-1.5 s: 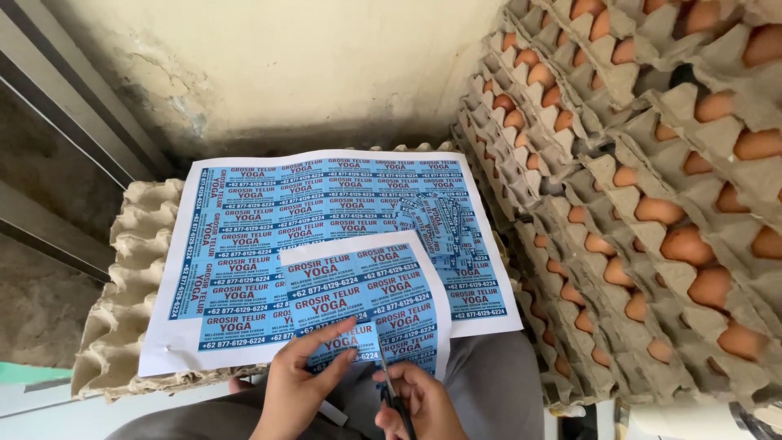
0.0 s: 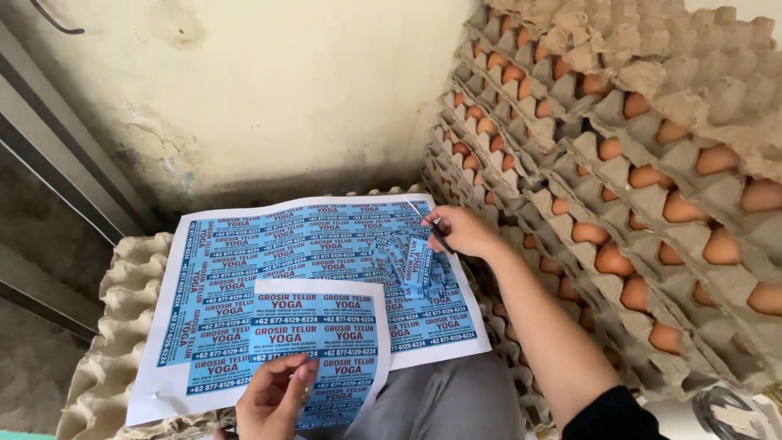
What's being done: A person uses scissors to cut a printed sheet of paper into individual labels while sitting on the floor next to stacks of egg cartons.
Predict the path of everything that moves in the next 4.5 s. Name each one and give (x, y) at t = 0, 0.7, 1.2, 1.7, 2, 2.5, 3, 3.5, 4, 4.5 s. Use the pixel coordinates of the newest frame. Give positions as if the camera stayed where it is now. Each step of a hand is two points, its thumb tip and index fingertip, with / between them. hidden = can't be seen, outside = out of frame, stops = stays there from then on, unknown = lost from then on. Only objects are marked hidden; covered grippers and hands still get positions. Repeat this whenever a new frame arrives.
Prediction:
black-handled scissors: (434, 229) (441, 347) (437, 357) (454, 356) (451, 355) (448, 361) (406, 417) (370, 423) stops
partly cut sheet of blue labels: (328, 342) (306, 341) (346, 362) (364, 355) (367, 356) (357, 353) (342, 342) stops
left hand: (307, 369)/(302, 357) (285, 374)/(257, 389) (288, 373)/(252, 372) (302, 375)/(281, 341) (314, 380)/(315, 351) (312, 381)/(306, 347) (303, 372)/(294, 342) (305, 372)/(298, 344) (305, 372)/(298, 343) (317, 378)/(303, 344)
right hand: (432, 246)/(422, 227) (438, 358)/(420, 316) (412, 364)/(420, 336) (430, 366)/(435, 334) (425, 362)/(432, 332) (426, 358)/(438, 324) (386, 418)/(388, 398) (354, 435)/(358, 421) stops

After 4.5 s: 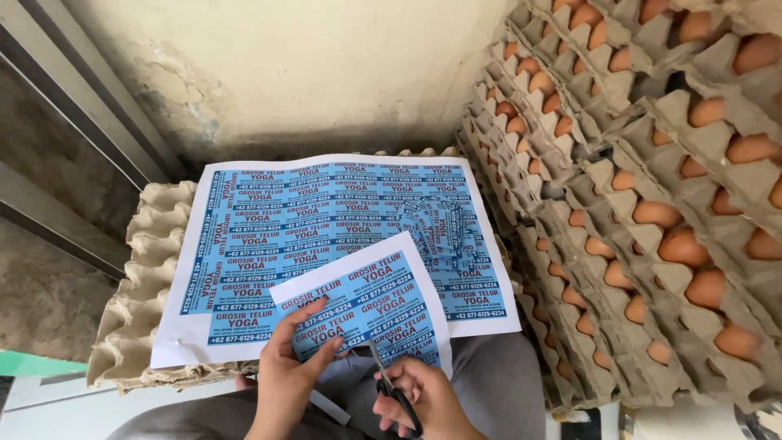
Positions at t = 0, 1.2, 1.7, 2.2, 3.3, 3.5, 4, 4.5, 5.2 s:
partly cut sheet of blue labels: (370, 306) (373, 308) (373, 308) (376, 309) (378, 312) (378, 312) (378, 311) (382, 314) (383, 315)
left hand: (338, 342)/(325, 305) (343, 346)/(330, 308) (343, 345)/(330, 307) (348, 350)/(336, 312) (351, 353)/(341, 313) (351, 352)/(341, 313) (351, 352)/(341, 313) (355, 354)/(346, 314) (357, 357)/(348, 314)

